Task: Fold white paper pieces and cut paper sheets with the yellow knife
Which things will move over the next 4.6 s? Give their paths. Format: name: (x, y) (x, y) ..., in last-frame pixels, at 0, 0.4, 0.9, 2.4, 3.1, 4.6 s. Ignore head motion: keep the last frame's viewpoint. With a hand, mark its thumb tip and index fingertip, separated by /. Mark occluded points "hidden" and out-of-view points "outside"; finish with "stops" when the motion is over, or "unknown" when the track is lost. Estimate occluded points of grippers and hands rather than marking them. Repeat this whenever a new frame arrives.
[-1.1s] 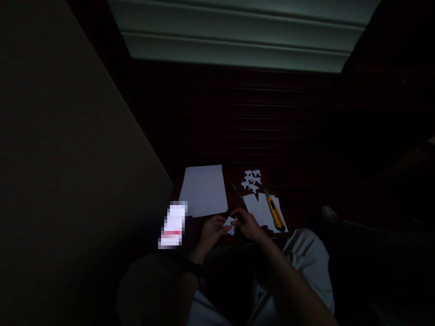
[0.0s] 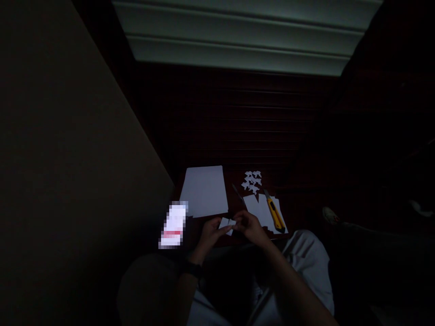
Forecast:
right hand: (236, 226)/(236, 218) (236, 226)/(234, 219) (236, 225)/(235, 219) (233, 226)/(230, 227) (240, 233)/(229, 233) (235, 222)/(237, 222)

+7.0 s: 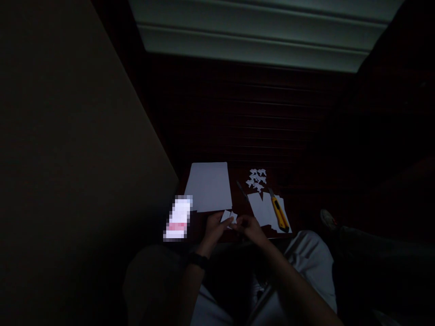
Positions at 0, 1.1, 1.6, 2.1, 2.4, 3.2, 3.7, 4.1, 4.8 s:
left hand: (233, 218)/(233, 216) (232, 216)/(234, 219) (233, 218)/(235, 223) (231, 217)/(231, 223) (229, 215)/(233, 222) stops
right hand: (234, 224)/(236, 226) (238, 218)/(239, 225) (234, 225)/(235, 227) (234, 223)/(234, 225) (235, 220)/(235, 225) (239, 215)/(239, 222) (240, 216)/(241, 222) (238, 221)/(241, 227) (236, 224)/(240, 227)

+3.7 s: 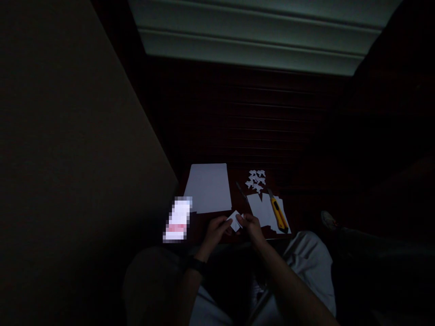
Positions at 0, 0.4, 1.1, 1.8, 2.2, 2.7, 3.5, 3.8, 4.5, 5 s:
left hand: (231, 221)/(233, 226) (231, 220)/(233, 225) (233, 221)/(234, 224) (234, 226)/(234, 220) (233, 222)/(232, 219) (233, 221)/(236, 223) (233, 224)/(231, 215) (234, 227)/(233, 215) stops
right hand: (239, 217)/(240, 223) (237, 222)/(240, 228) (235, 225)/(239, 228) (236, 222)/(233, 217) (238, 222)/(235, 210) (238, 224)/(236, 217) (239, 222)/(239, 220) (238, 226)/(236, 222) stops

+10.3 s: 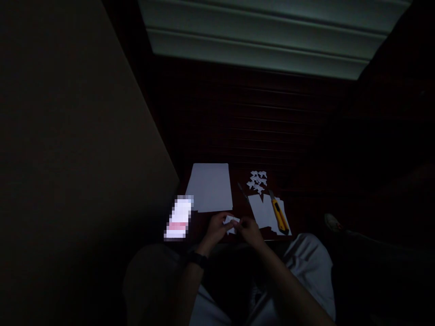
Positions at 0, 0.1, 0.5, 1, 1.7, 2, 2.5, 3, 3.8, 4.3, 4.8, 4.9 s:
right hand: (236, 221)/(239, 228) (236, 221)/(238, 226) (239, 217)/(241, 224) (237, 224)/(244, 227) (239, 225)/(243, 229) (237, 222)/(244, 227) (238, 223)/(242, 225) (243, 219)/(243, 211) (239, 225)/(236, 223) stops

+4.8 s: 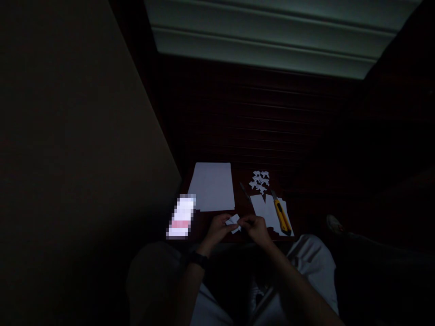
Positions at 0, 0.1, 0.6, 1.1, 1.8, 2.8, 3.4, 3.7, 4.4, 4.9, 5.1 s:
left hand: (238, 226)/(236, 221) (238, 226)/(236, 222) (238, 226)/(236, 222) (238, 227)/(236, 221) (238, 226)/(236, 221) (238, 227)/(236, 220) (235, 219)/(235, 221) (237, 221)/(237, 225) (234, 216)/(234, 221) stops
right hand: (242, 222)/(239, 223) (242, 221)/(240, 222) (242, 220)/(241, 221) (242, 223)/(241, 224) (242, 219)/(243, 222) (240, 222)/(242, 217) (240, 222)/(242, 215) (239, 224)/(241, 217) (239, 222)/(242, 214) (239, 221)/(240, 218) (238, 218)/(242, 224)

